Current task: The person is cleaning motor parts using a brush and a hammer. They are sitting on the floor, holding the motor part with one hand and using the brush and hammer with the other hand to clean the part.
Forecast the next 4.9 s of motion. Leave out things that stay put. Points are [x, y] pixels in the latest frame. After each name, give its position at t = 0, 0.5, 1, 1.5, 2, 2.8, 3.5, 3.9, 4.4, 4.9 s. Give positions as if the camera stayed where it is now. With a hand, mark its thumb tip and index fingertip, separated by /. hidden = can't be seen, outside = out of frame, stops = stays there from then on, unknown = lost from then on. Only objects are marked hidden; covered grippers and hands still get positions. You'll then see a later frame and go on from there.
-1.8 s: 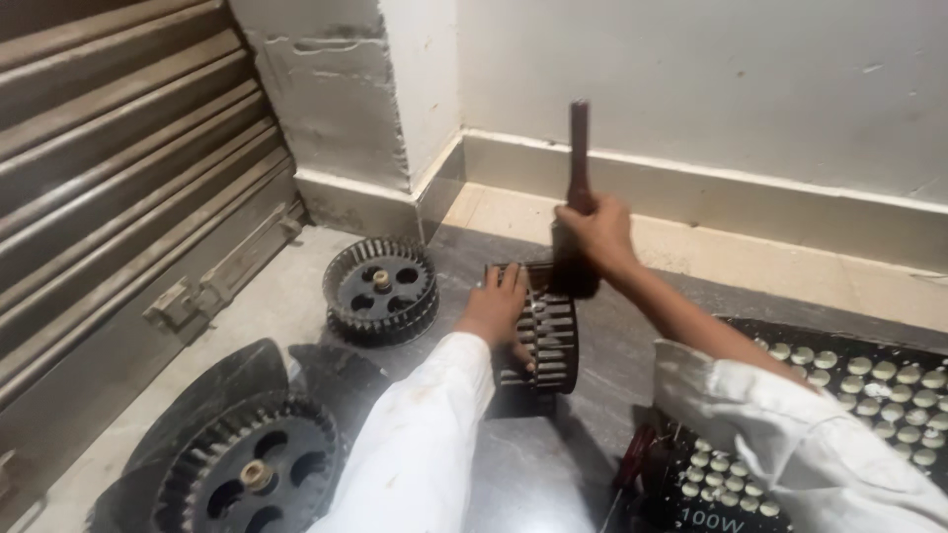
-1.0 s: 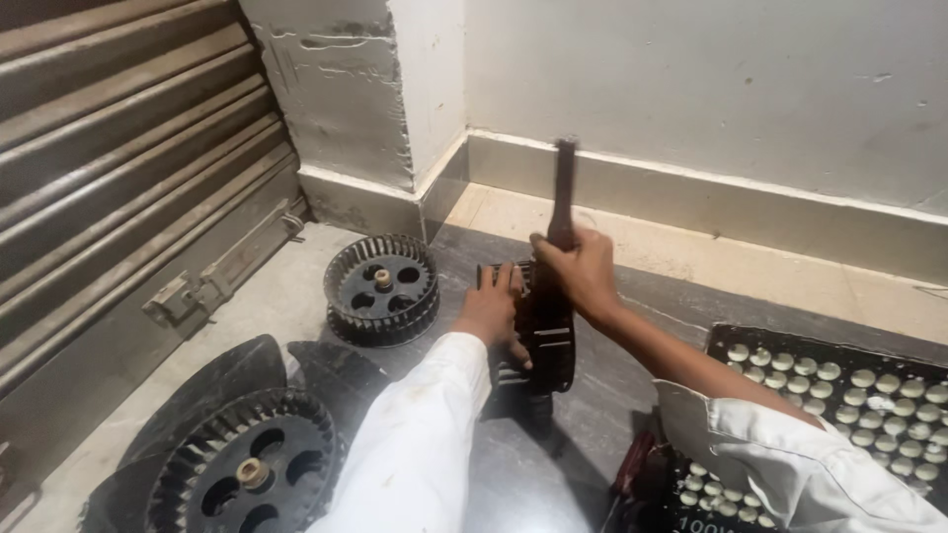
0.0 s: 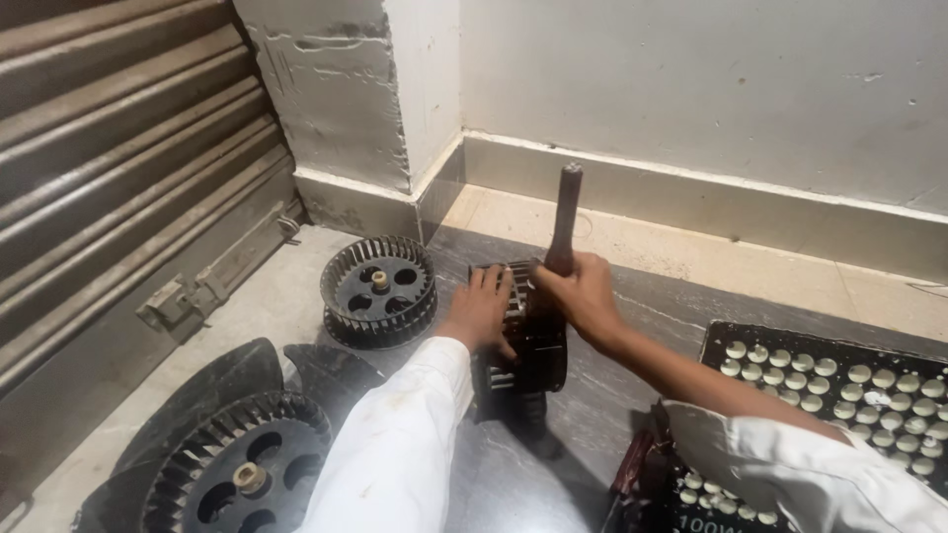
paintbrush with dark red handle: [560, 259] [581, 237] [569, 246] [575, 236] [581, 238] [575, 219] [570, 214] [574, 230] [601, 217] [625, 227]
left hand: [510, 357]/[506, 266] [509, 355]/[505, 267] [511, 356]/[502, 265] [512, 358]/[507, 266] [512, 360]/[505, 267] [504, 364]/[503, 269] [504, 364]/[503, 266] [493, 322]/[488, 275] [502, 322]/[484, 272] [518, 375]/[500, 270]
right hand: [538, 271]/[538, 280] [560, 238]/[560, 249] [547, 242]/[551, 255] [554, 233]/[554, 247] [554, 236]/[559, 246] [543, 226]/[551, 235] [539, 228]/[549, 238] [540, 231]/[547, 242] [567, 209]/[573, 220] [594, 222]/[603, 232]

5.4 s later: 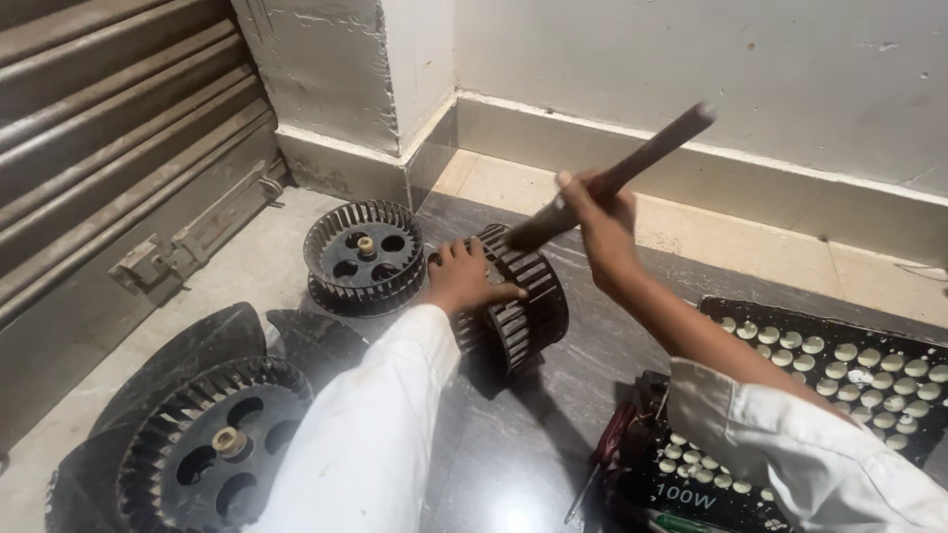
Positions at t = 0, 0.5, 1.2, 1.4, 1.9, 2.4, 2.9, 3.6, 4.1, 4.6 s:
dusty black blower wheel with spoked hub and broken rim: [510, 301] [496, 289] [497, 290] [500, 295] [509, 301] [499, 294] [495, 280] [511, 272] stops
paintbrush with dark red handle: [600, 188] [568, 254] [577, 252] [580, 243] [596, 212] [600, 216] [598, 213] [574, 317] [544, 317] [543, 311]
left hand: [521, 297]/[473, 239] [480, 254]/[457, 231] [480, 255]/[457, 233] [485, 256]/[464, 232] [505, 273]/[480, 242] [486, 265]/[452, 281] [452, 271]/[422, 265] [537, 292]/[500, 221] [518, 291]/[486, 225] [500, 299]/[477, 233]
right hand: [559, 188]/[559, 203] [547, 262]/[548, 272] [545, 252]/[545, 260] [549, 240]/[551, 249] [566, 204]/[575, 201] [572, 209]/[580, 211] [572, 208]/[581, 221] [551, 325]/[550, 303] [524, 316]/[519, 322] [524, 319]/[522, 308]

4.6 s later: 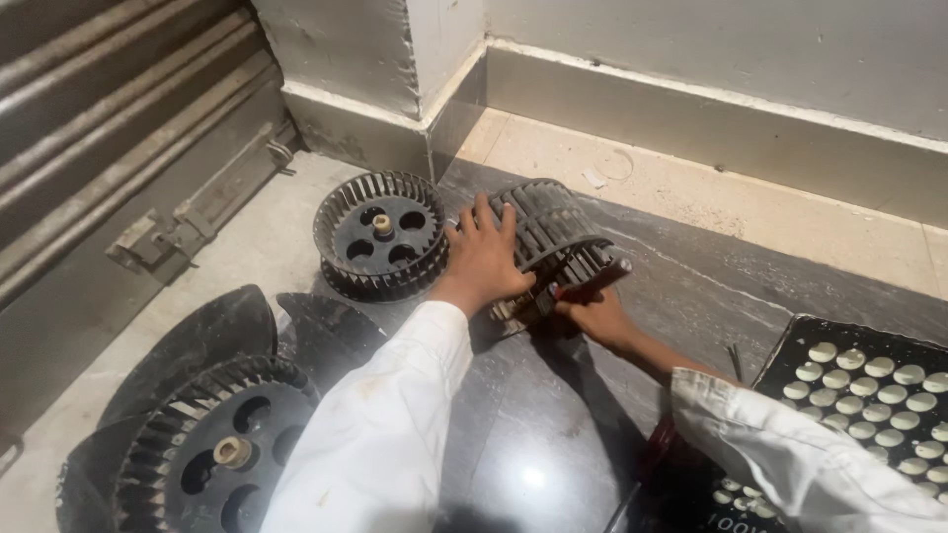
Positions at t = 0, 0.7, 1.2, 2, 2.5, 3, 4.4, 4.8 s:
paintbrush with dark red handle: [575, 292] [588, 285] [573, 281] [552, 305] [555, 278] [564, 284] [555, 296] [566, 300]
left hand: [529, 279]/[505, 205] [530, 279]/[510, 203] [531, 288]/[510, 209] [521, 289]/[503, 211] [509, 292]/[492, 217] stops
right hand: [553, 300]/[552, 287] [567, 297]/[554, 291] [558, 304]/[560, 303] [530, 311]/[526, 305] [535, 285]/[533, 283] [535, 281]/[527, 282] [533, 313]/[526, 294] [544, 317]/[534, 301]

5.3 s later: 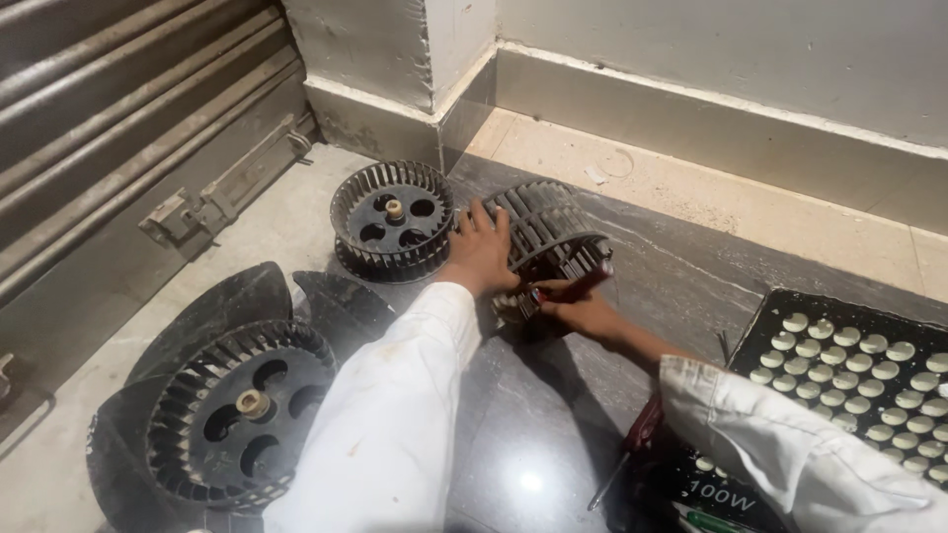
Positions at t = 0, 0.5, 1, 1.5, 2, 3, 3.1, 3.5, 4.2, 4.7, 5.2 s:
paintbrush with dark red handle: [563, 296] [556, 294] [558, 301] [559, 292] [551, 301] [553, 291] [559, 286] [570, 277] stops
left hand: [509, 279]/[497, 206] [506, 281]/[492, 209] [510, 278]/[502, 207] [513, 278]/[499, 206] [510, 281]/[497, 208] [511, 281]/[496, 208] [513, 279]/[498, 206] [509, 282]/[492, 208] [511, 279]/[497, 206] [517, 280]/[501, 206] [526, 277]/[517, 204]
right hand: [533, 305]/[524, 282] [537, 299]/[531, 274] [535, 306]/[534, 271] [530, 293]/[540, 263] [531, 306]/[526, 280] [527, 294]/[531, 277] [534, 290]/[535, 271] [546, 280]/[550, 277] [553, 283]/[554, 272] [553, 275]/[551, 262] [571, 286]/[562, 278]

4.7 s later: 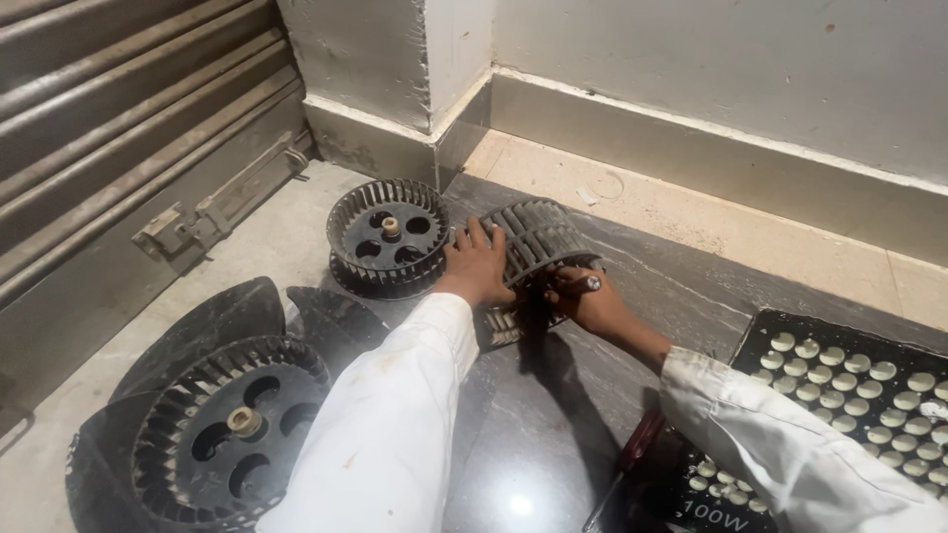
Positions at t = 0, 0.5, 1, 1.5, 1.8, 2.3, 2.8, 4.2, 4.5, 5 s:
paintbrush with dark red handle: [564, 292] [566, 290] [571, 323] [569, 320] [554, 317] [574, 308] [576, 308] [570, 311] [568, 314] [617, 263]
left hand: [510, 298]/[495, 225] [519, 295]/[510, 223] [524, 294]/[517, 222] [516, 298]/[508, 225] [525, 299]/[513, 225] [530, 297]/[513, 220] [524, 297]/[505, 220] [520, 298]/[495, 218] [527, 298]/[500, 218] [499, 266]/[442, 251]
right hand: [546, 293]/[544, 280] [564, 304]/[554, 296] [555, 337]/[547, 320] [543, 320]/[539, 297] [533, 321]/[533, 299] [551, 313]/[550, 294] [563, 314]/[555, 287] [549, 322]/[541, 311] [550, 322]/[540, 299] [608, 253]/[600, 248]

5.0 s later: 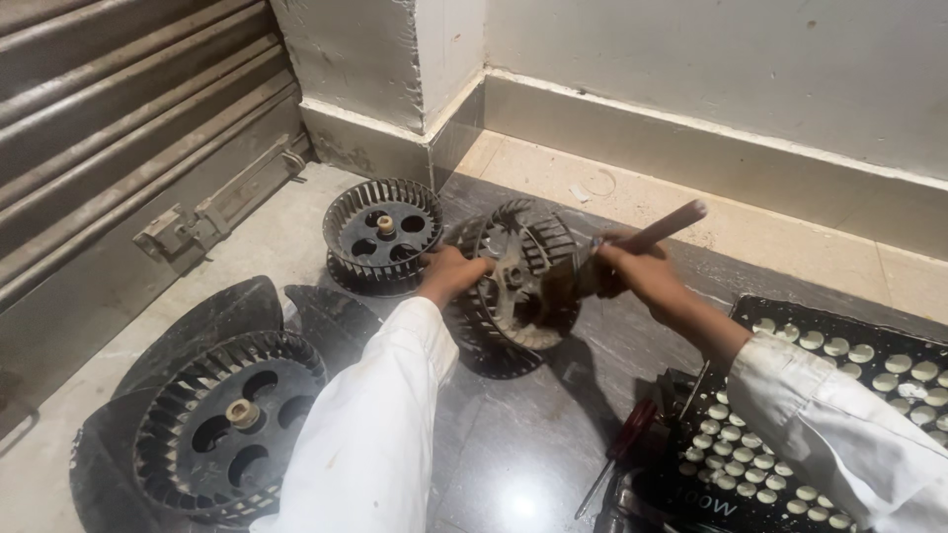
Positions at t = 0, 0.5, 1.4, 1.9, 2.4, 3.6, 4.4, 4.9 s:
dusty black blower wheel with spoked hub and broken rim: [514, 283] [522, 317] [504, 298] [495, 280] [494, 279] [495, 262] stops
paintbrush with dark red handle: [610, 259] [598, 290] [599, 268] [608, 262] [625, 256] [556, 415] [557, 355] [574, 337]
left hand: [495, 264]/[439, 251] [486, 302]/[482, 303] [516, 355]/[475, 276] [517, 333]/[469, 266] [511, 336]/[479, 280] [490, 300]/[496, 298] [484, 315]/[505, 280] [483, 314]/[504, 279]
right hand: [601, 250]/[593, 245] [585, 297]/[579, 276] [583, 273]/[574, 248] [589, 253]/[592, 235] [606, 251]/[604, 237] [550, 440]/[531, 420] [545, 362]/[542, 361] [563, 347]/[551, 339]

